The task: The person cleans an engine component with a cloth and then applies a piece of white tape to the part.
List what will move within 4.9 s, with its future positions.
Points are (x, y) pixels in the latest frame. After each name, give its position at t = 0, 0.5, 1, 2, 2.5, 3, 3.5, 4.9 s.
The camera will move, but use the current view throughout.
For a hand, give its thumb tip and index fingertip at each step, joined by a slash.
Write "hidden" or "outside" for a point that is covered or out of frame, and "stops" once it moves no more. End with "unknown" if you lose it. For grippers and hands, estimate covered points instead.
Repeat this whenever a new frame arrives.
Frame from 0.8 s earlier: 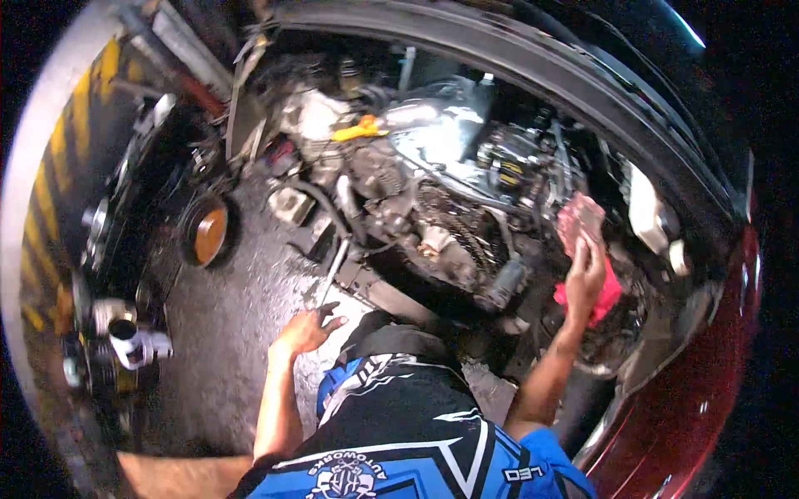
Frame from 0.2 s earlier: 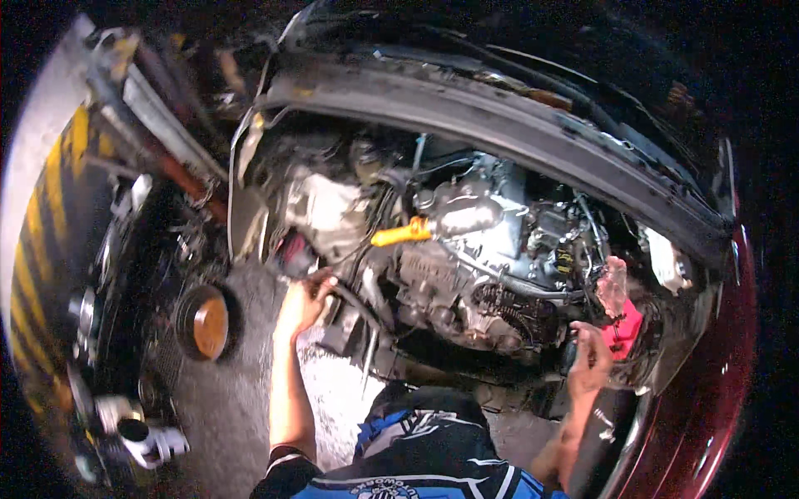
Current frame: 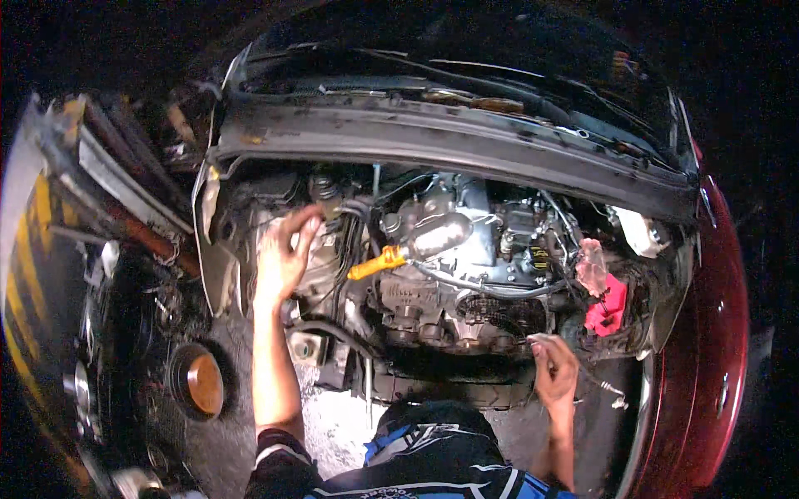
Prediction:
ratchet wrench with brown handle: (468, 101) (468, 101) (527, 121) (552, 387) (529, 385) (582, 388) (614, 378) (613, 367)
short dark metal socket: hidden hidden hidden (324, 47) (430, 302) (492, 347) (541, 111) hidden
left hand: (320, 222)/(318, 212) (444, 93)/(451, 88) (454, 126)/(479, 115) (338, 47)/(329, 44) (432, 299)/(432, 300) (496, 357)/(488, 354) (547, 125)/(539, 113) (633, 141)/(634, 138)
right hand: (541, 347)/(538, 341) (541, 383)/(539, 376) (566, 370)/(572, 353) (534, 400)/(540, 392) (527, 398)/(533, 386) (579, 396)/(580, 380) (613, 391)/(605, 384) (615, 377)/(608, 370)

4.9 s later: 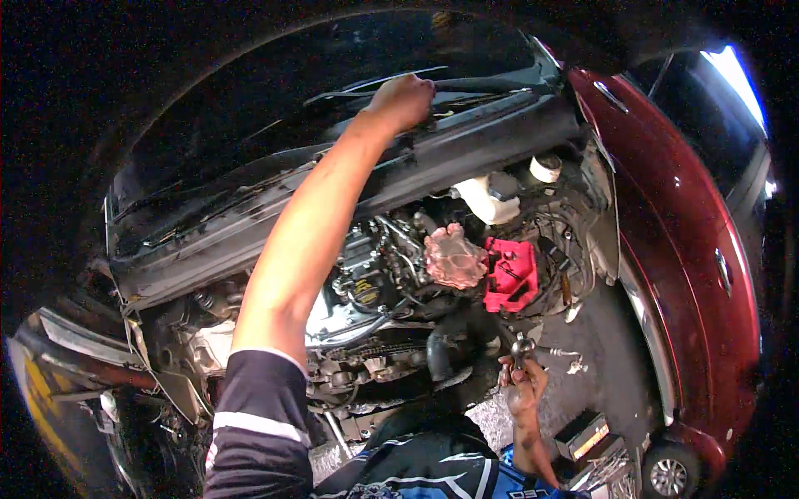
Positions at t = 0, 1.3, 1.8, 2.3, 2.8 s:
ratchet wrench with brown handle: (519, 357) (387, 406) (381, 416) (377, 298) (340, 271)
long chrome socket: (432, 97) (358, 403) (363, 412) (352, 309) (339, 291)
left hand: (420, 104)/(424, 98) (348, 406)/(340, 398) (353, 407)/(360, 404) (330, 400)/(346, 393) (306, 428)/(318, 423)
right hand: (517, 373)/(510, 364) (385, 406)/(373, 394) (382, 421)/(370, 404) (363, 309)/(370, 295) (340, 286)/(348, 273)

